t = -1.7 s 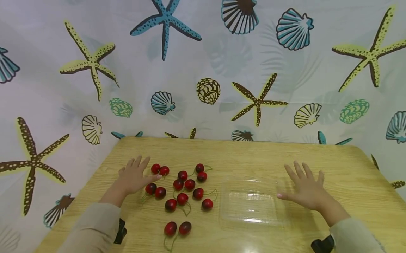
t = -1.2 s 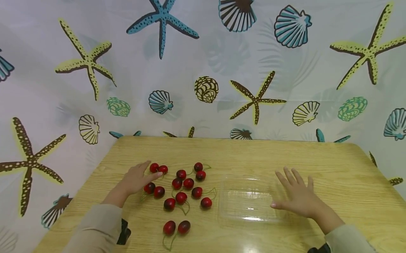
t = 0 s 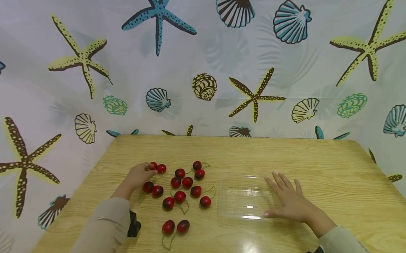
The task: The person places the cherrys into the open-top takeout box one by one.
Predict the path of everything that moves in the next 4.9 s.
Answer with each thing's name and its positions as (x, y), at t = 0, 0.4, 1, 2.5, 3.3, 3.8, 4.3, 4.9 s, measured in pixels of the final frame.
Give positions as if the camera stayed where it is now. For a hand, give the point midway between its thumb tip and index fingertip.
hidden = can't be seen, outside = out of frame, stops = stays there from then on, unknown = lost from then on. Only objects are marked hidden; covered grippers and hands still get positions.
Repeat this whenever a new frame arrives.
pair of red cherries: (157, 167) (157, 167) (160, 168) (175, 166) (200, 170) (217, 176) (231, 186) (244, 194)
left hand: (150, 164) (151, 165) (147, 164) (157, 160) (179, 165) (193, 169) (206, 176) (220, 182)

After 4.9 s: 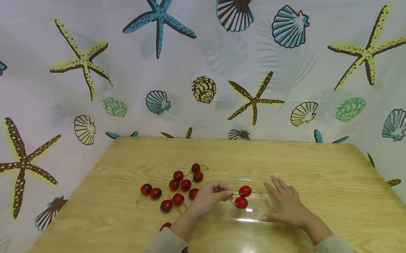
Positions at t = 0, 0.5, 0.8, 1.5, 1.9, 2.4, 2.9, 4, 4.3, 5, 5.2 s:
pair of red cherries: (243, 197) (253, 197) (257, 200) (264, 207) stops
left hand: (219, 185) (228, 185) (233, 186) (238, 194) (240, 195) (240, 187) (232, 181) (198, 179) (189, 181) (171, 184) (166, 184)

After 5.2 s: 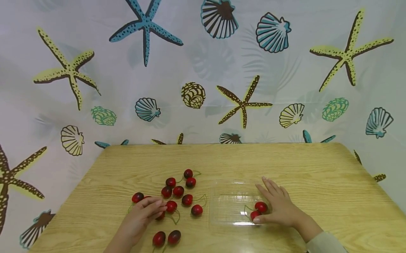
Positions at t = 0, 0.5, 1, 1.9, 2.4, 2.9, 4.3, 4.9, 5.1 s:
pair of red cherries: (141, 198) (141, 198) (141, 198) (141, 198) (141, 198) (144, 199) (142, 202) (149, 194) (155, 193)
left hand: (157, 192) (142, 193) (130, 192) (121, 197) (126, 200) (127, 201) (123, 198) (129, 191) (134, 190)

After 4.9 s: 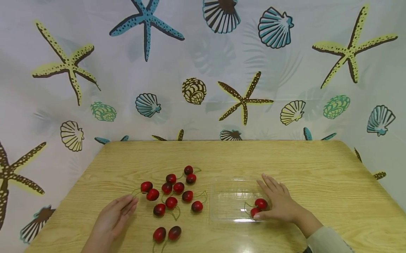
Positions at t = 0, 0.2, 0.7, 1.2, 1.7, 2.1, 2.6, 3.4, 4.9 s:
pair of red cherries: (150, 190) (156, 190) (169, 189) (183, 184) (206, 183) (219, 185) (229, 188) (245, 191) (254, 199)
left hand: (129, 187) (135, 186) (146, 184) (159, 179) (179, 177) (191, 177) (201, 180) (216, 179) (225, 188)

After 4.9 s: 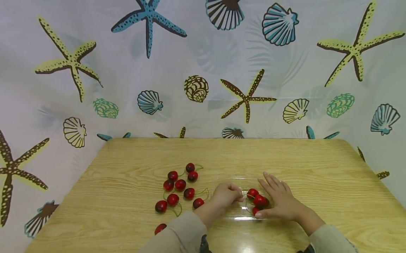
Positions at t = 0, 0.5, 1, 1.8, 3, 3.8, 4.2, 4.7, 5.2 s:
pair of red cherries: (256, 197) (258, 197) (256, 198) (253, 200) (242, 196) stops
left hand: (227, 186) (230, 187) (228, 185) (226, 185) (200, 180) (177, 185) (168, 192) (157, 203) (144, 217)

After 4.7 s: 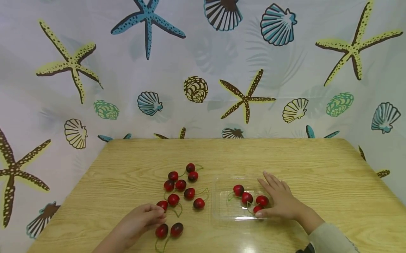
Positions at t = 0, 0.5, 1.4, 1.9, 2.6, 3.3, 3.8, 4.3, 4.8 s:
pair of red cherries: (169, 231) (169, 231) (170, 231) (171, 228) (169, 223) (181, 213) (194, 202) (215, 193) (232, 187)
left hand: (158, 203) (145, 217) (154, 231) (154, 230) (156, 220) (166, 208) (180, 198) (197, 191) (212, 186)

